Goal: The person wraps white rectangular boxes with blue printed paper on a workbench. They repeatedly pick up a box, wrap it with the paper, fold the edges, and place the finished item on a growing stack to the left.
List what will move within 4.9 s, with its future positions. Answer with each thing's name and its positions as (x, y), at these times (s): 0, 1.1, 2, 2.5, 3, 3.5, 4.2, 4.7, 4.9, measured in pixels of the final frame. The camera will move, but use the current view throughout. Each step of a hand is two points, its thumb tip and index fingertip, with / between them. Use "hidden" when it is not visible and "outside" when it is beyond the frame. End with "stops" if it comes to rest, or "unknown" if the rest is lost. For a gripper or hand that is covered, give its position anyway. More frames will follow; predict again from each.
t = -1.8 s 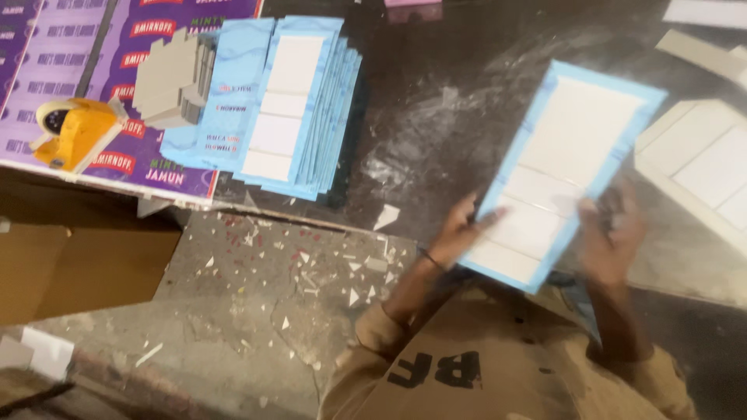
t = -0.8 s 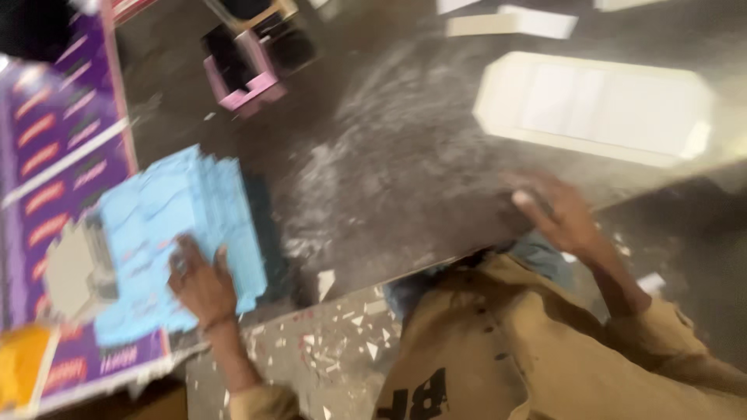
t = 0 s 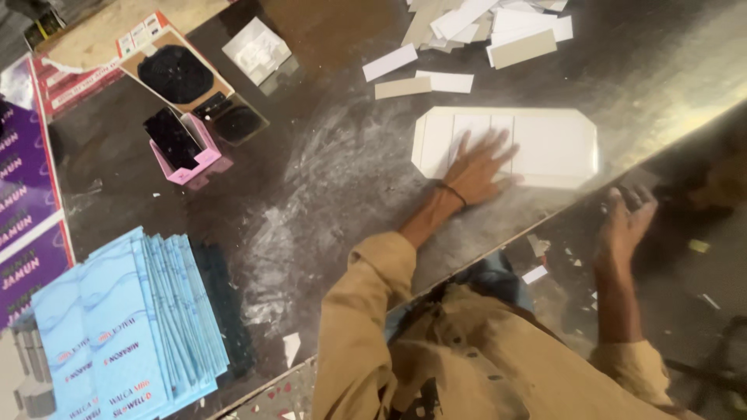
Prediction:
white board with blue paper flaps: (505, 147) (390, 222) (391, 228) (383, 227) (392, 229) (383, 229) (393, 238) (421, 193) (431, 178)
left hand: (518, 182)/(518, 145) (366, 225)/(358, 203) (365, 216)/(356, 197) (346, 245)/(323, 225) (351, 248)/(322, 225) (351, 247)/(311, 228) (347, 276)/(325, 257) (433, 310)/(421, 281) (421, 291)/(408, 263)
right hand: (614, 193)/(636, 186) (434, 191)/(428, 172) (394, 211)/(384, 191) (410, 209)/(408, 174) (386, 222)/(387, 187) (377, 221)/(387, 186) (462, 274)/(453, 285) (475, 251)/(472, 259) (475, 219)/(490, 215)

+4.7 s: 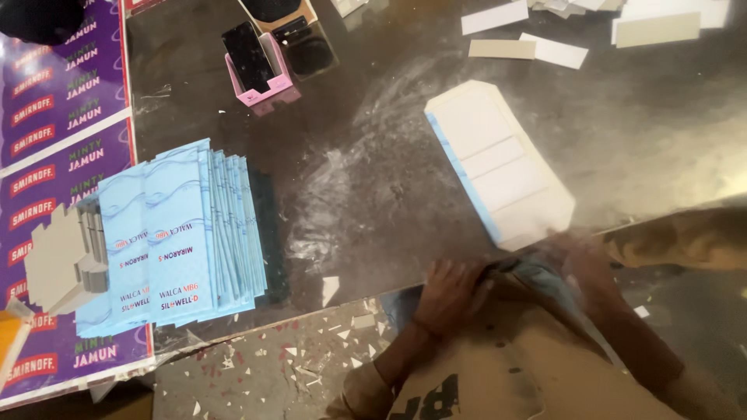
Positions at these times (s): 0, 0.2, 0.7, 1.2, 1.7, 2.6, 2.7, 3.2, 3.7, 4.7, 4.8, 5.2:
white board with blue paper flaps: (500, 165) (515, 151) (508, 178) (464, 187) (461, 189) (466, 192) (466, 193) (465, 200) (463, 200) (479, 193) (484, 189) (493, 171)
left hand: (488, 286)/(483, 255) (487, 264)/(482, 232) (487, 177)/(498, 94) (439, 187)/(441, 154) (436, 186)/(428, 163) (391, 188)/(387, 185) (391, 186)/(391, 185) (384, 204)/(385, 190) (385, 207)/(379, 200) (378, 95)/(355, 62) (388, 61)/(369, 27) outside
right hand: (550, 236)/(540, 244) (560, 203)/(573, 203) (567, 212)/(577, 196) (510, 169)/(512, 148) (479, 169)/(471, 149) (496, 182)/(491, 133) (492, 189)/(482, 139) (484, 198)/(470, 148) (486, 197)/(471, 152) (493, 204)/(497, 150) (499, 197)/(504, 144) (568, 166)/(598, 117)

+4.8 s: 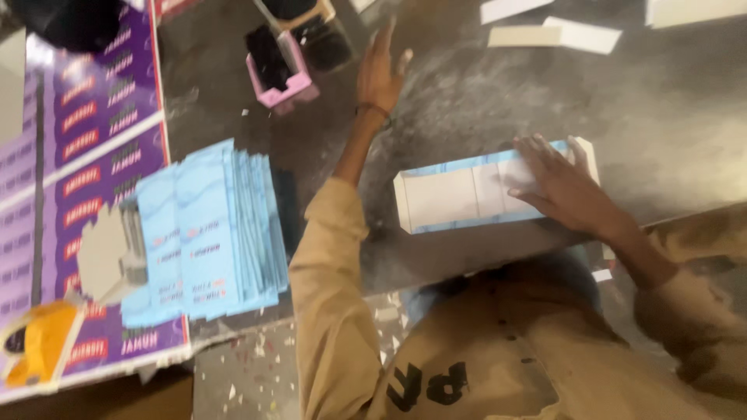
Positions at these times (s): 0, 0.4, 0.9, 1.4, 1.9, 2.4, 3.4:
white board with blue paper flaps: (496, 188) (506, 169) (506, 169) (506, 169) (512, 179) (497, 189) (491, 187)
left hand: (403, 53)/(384, 18) outside outside outside (443, 179)/(441, 155) (425, 194)/(417, 173) (413, 213)/(402, 185)
right hand: (514, 194)/(521, 140) (590, 163)/(625, 111) (636, 155)/(655, 134) (595, 171)/(614, 136) (507, 198)/(519, 142) (497, 193)/(504, 145) (462, 192)/(467, 166)

